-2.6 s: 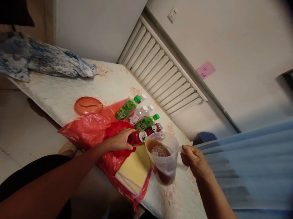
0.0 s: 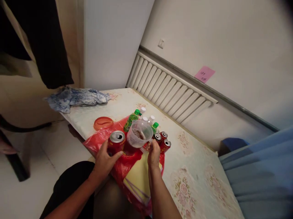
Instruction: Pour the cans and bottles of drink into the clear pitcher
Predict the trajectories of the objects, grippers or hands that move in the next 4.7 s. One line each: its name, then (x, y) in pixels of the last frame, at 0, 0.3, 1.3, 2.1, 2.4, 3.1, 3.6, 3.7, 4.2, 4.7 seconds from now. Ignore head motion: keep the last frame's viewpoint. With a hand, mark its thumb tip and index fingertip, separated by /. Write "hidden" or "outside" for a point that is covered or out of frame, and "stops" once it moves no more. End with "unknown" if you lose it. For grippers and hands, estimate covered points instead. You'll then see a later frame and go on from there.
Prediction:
red drink can with silver top: hidden (129, 159) (183, 193) (183, 162) (178, 154) (176, 154) (176, 151) (175, 151) (175, 151) hidden
right hand: (154, 140)/(151, 145) (157, 154)/(159, 149) (180, 191)/(182, 181) (179, 160)/(184, 157) (175, 153)/(180, 151) (171, 157)/(176, 154) stops

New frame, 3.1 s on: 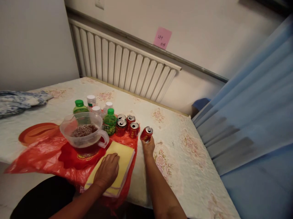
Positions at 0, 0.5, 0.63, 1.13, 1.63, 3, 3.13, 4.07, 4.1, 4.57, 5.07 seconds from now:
red drink can with silver top: (133, 130) (133, 130) (133, 130) (133, 130) (133, 130) (133, 130) (134, 130) (120, 159) (118, 161) (70, 159) (53, 130)
left hand: (116, 162)/(120, 159) (116, 162)/(119, 159) (116, 162)/(120, 159) (116, 162)/(119, 158) (116, 162)/(120, 159) (115, 163)/(119, 160) (115, 163)/(119, 161) (114, 174)/(112, 151) (113, 176)/(112, 152) (64, 174)/(54, 153) (52, 133)/(40, 128)

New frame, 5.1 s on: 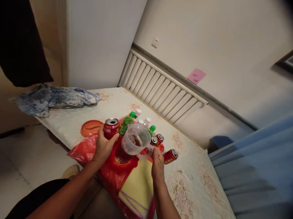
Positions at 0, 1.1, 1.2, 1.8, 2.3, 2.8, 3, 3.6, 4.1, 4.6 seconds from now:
clear plastic pitcher: (135, 141) (150, 153) (151, 155) (150, 156) stops
red drink can with silver top: (111, 129) (128, 137) (129, 138) (132, 142) (133, 143) stops
left hand: (117, 133)/(108, 125) (128, 145)/(126, 132) (128, 146)/(127, 133) (128, 150)/(130, 135) (129, 151)/(131, 136) stops
right hand: (155, 148)/(149, 151) (170, 142)/(174, 155) (169, 143)/(174, 156) (164, 142)/(170, 154) (162, 142)/(169, 153) stops

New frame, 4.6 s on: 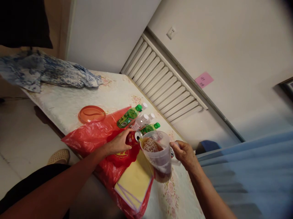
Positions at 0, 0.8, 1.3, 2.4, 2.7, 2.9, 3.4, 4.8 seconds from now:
clear plastic pitcher: (157, 156) (157, 156) (157, 154) (137, 135) stops
red drink can with silver top: (134, 138) (134, 138) (132, 135) (108, 126) (110, 150) (128, 169) (157, 197) (175, 164)
left hand: (129, 145)/(135, 132) (129, 146)/(135, 132) (129, 143)/(132, 128) (115, 132)/(105, 120) (115, 157)/(104, 141) (131, 180)/(123, 158) (150, 203)/(151, 177) (139, 171)/(141, 167)
right hand: (169, 142)/(176, 152) (168, 142)/(175, 152) (175, 143)/(180, 156) (156, 140)/(150, 148) (161, 152)/(159, 148) (153, 175)/(154, 165) (156, 215)/(161, 183) (173, 163)/(176, 162)

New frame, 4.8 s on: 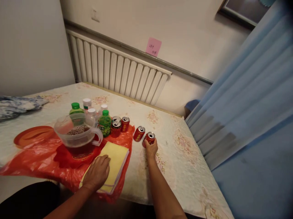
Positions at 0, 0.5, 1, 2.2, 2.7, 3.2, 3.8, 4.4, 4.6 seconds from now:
red drink can with black band: (116, 128) (116, 128) (116, 128) (116, 128) (116, 128) (116, 128) (115, 128) (121, 146) (119, 159)
left hand: (107, 164)/(110, 159) (108, 165)/(110, 159) (107, 164)/(110, 159) (107, 165)/(110, 159) (107, 165)/(110, 160) (105, 166)/(110, 161) (105, 167)/(110, 163) (106, 165)/(109, 159) (109, 172)/(108, 156)
right hand: (146, 140)/(151, 137) (145, 145)/(149, 140) (145, 143)/(148, 139) (145, 143)/(149, 139) (144, 143)/(150, 139) (133, 143)/(137, 139) (112, 130)/(119, 125) (120, 145)/(127, 137) (118, 160)/(127, 148)

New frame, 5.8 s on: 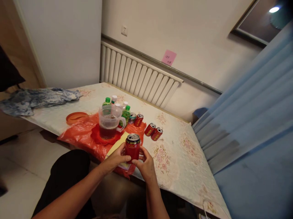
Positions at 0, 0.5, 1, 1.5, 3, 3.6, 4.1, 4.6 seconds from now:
red drink can with black band: (133, 148) (134, 150) (136, 153) (137, 153) (140, 156) (137, 154) (99, 130) (88, 116)
left hand: (131, 157)/(134, 143) (134, 159)/(134, 145) (136, 162)/(136, 148) (136, 161)/(136, 147) (135, 162)/(138, 150) (133, 166)/(136, 148) (102, 135)/(95, 126) (93, 117)/(85, 115)
right hand: (132, 160)/(138, 146) (135, 158)/(140, 145) (136, 158)/(141, 145) (135, 160)/(142, 145) (139, 160)/(143, 146) (133, 162)/(139, 146) (130, 140)/(134, 137) (123, 120)/(120, 125)

